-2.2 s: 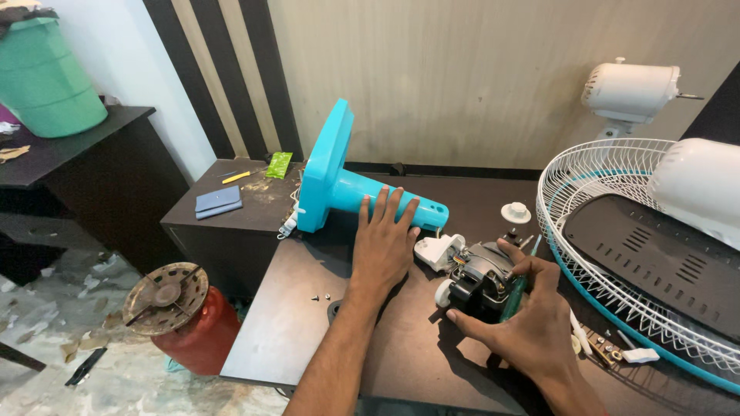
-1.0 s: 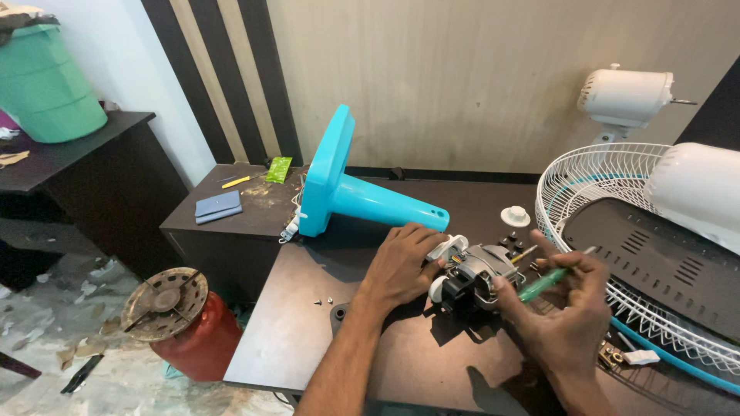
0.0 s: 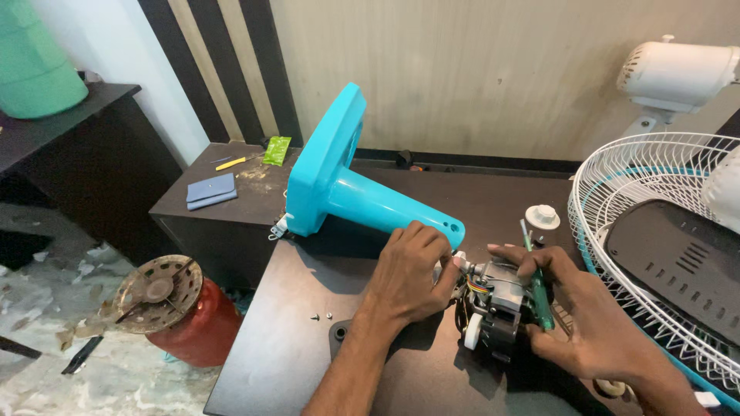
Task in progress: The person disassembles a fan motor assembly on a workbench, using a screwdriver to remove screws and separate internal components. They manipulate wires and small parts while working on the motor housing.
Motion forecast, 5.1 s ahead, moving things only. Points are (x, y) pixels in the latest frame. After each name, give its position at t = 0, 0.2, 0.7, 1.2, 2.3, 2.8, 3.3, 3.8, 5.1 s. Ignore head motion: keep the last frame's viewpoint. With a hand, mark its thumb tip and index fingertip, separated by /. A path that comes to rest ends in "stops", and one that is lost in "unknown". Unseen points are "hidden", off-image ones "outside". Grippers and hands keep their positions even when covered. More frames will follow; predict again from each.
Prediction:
turquoise fan base: (347, 188) (343, 189) (340, 186) (331, 186) (335, 186) (335, 186) (335, 186) (335, 186) (329, 188)
fan motor assembly with white bracket: (494, 303) (492, 297) (502, 280) (500, 272) (510, 270) (510, 267) (511, 269) (512, 268) (500, 258)
green screwdriver: (538, 284) (538, 281) (541, 267) (544, 257) (577, 345) (577, 365) (573, 364) (589, 356) (577, 275)
left hand: (457, 261)/(444, 264) (451, 259)/(451, 238) (443, 259)/(446, 236) (440, 273)/(453, 252) (490, 283)/(496, 241) (492, 279)/(493, 241) (466, 285)/(491, 241) (475, 283)/(493, 240) (408, 222)/(410, 196)
right hand: (530, 329)/(522, 275) (533, 326)/(525, 273) (523, 293)/(527, 255) (513, 277)/(535, 244) (564, 344)/(581, 329) (564, 357)/(574, 357) (555, 357)/(566, 349) (570, 338)/(579, 338) (539, 296)/(547, 276)

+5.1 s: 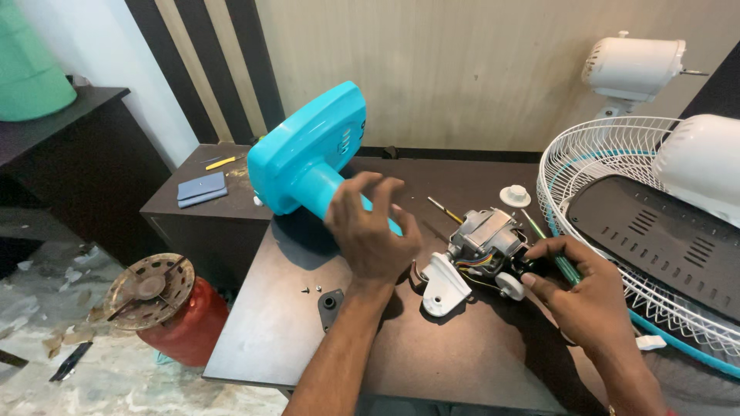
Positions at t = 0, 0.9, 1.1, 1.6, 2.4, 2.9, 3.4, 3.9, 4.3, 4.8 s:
turquoise fan base: (317, 179) (346, 178) stops
fan motor assembly with white bracket: (484, 244) (467, 229) (464, 225) (464, 223) (472, 224) (470, 222) (472, 223) (470, 224) (471, 222) (482, 222)
green screwdriver: (557, 257) (525, 220) (519, 209) (572, 243) (504, 297) (503, 294) (507, 294) (502, 293) (509, 295) (515, 297)
left hand: (394, 211)/(395, 185) (373, 198)/(316, 173) (372, 199)/(321, 175) (393, 202)/(374, 173) (475, 269)/(470, 209) (472, 270)/(472, 208) (473, 268)/(471, 209) (473, 271)/(460, 221) (472, 270)/(465, 203) (509, 233)/(475, 175)
right hand: (523, 279)/(530, 260) (525, 242)/(504, 223) (525, 237)/(505, 220) (538, 232)/(531, 205) (497, 301)/(509, 288) (500, 297)/(505, 286) (507, 294)/(504, 282) (494, 297)/(503, 282) (506, 297)/(503, 283) (513, 294)/(510, 281)

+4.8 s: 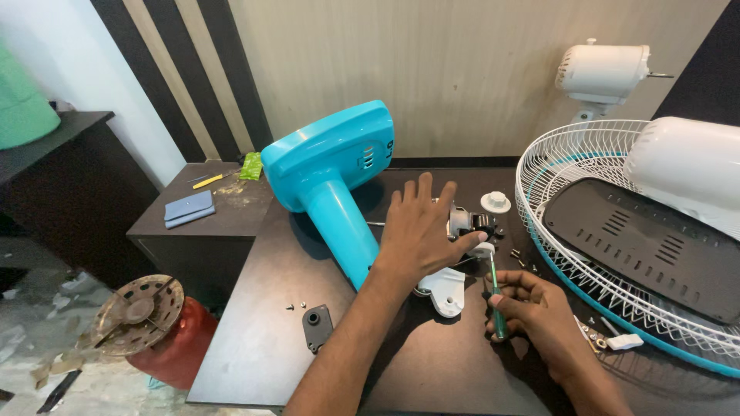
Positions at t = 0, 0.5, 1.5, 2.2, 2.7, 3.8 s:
fan motor assembly with white bracket: (458, 229) (456, 229) (427, 191) (401, 177) (392, 175) (395, 172)
green screwdriver: (496, 300) (501, 297) (514, 213) (493, 158) (454, 194) (433, 185)
small metal linkage screw: hidden hidden (453, 184) (415, 162) (405, 160) (412, 160)
left hand: (484, 239)/(449, 184) (471, 255)/(459, 210) (444, 189)/(429, 167) (404, 168)/(400, 158) (394, 165)/(390, 157) (401, 167)/(396, 159)
right hand: (493, 298)/(490, 286) (501, 296)/(495, 280) (520, 240)/(522, 207) (479, 149)/(479, 150) (435, 184)/(441, 187) (421, 191)/(433, 174)

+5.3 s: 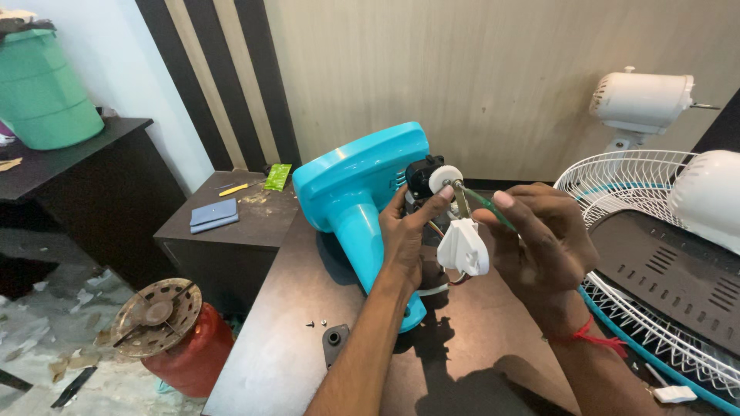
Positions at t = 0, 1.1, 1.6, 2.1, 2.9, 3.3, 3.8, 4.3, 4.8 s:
green screwdriver: (489, 207) (486, 201) (474, 204) (484, 202) (501, 210) (493, 210) (476, 206) (482, 200) (498, 212)
right hand: (475, 213)/(497, 192) (487, 201)/(503, 192) (461, 228)/(479, 207) (492, 208)/(488, 205) (490, 217)/(533, 209) (488, 218)/(525, 213) (463, 222)/(483, 214) (498, 208)/(501, 201) (486, 212)/(514, 198)

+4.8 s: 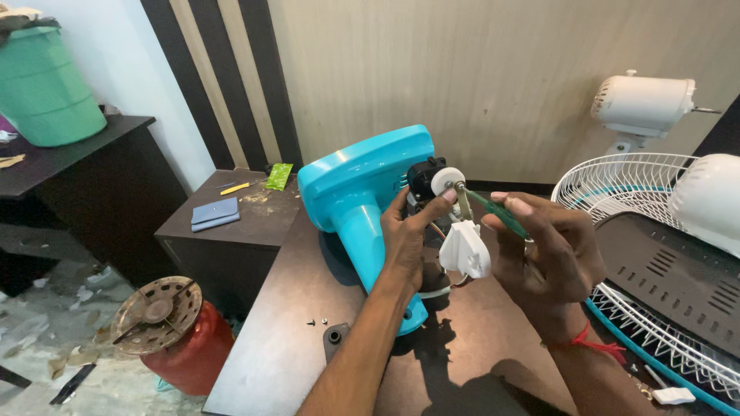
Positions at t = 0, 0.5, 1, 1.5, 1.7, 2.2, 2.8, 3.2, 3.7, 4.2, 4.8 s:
green screwdriver: (499, 213) (490, 208) (493, 207) (496, 208) (502, 209) (484, 202) (491, 210) (502, 208) (495, 207) (489, 205) (506, 206)
right hand: (488, 213)/(517, 199) (475, 221)/(501, 205) (505, 206)/(512, 198) (491, 210)/(513, 204) (501, 208)/(524, 195) (478, 213)/(501, 200) (479, 219)/(512, 204) (494, 204)/(525, 192) (481, 207)/(508, 190) (488, 211)/(503, 197) (497, 204)/(534, 187)

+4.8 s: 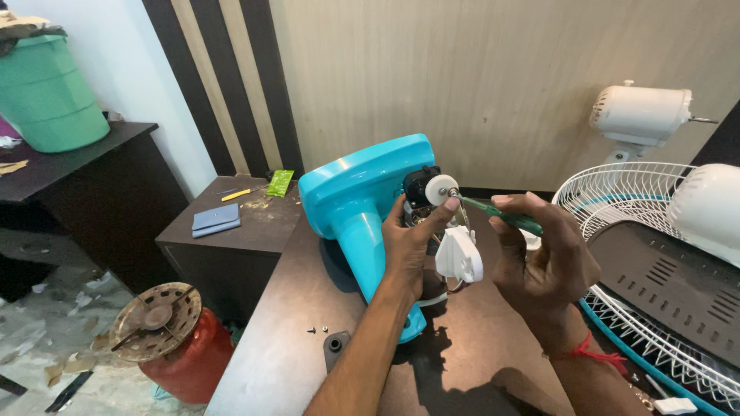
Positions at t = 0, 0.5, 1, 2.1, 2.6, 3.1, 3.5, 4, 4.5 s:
green screwdriver: (505, 215) (502, 215) (508, 225) (490, 222) (487, 223) (516, 213) (540, 211) (564, 211) (532, 205)
small metal linkage screw: (453, 192) (453, 192) (453, 193) (451, 193) (450, 195) (472, 193) (484, 194) (496, 190) hidden
left hand: (455, 203)/(440, 192) (453, 204)/(437, 191) (451, 202)/(438, 193) (449, 201)/(439, 195) (438, 196)/(434, 194) stops
right hand: (497, 213)/(533, 198) (482, 218)/(525, 198) (489, 215)/(514, 201) (457, 206)/(454, 187) (454, 210)/(462, 195) (475, 200)/(479, 188) (485, 199)/(493, 199) (502, 194)/(504, 189) (504, 216)/(507, 207)

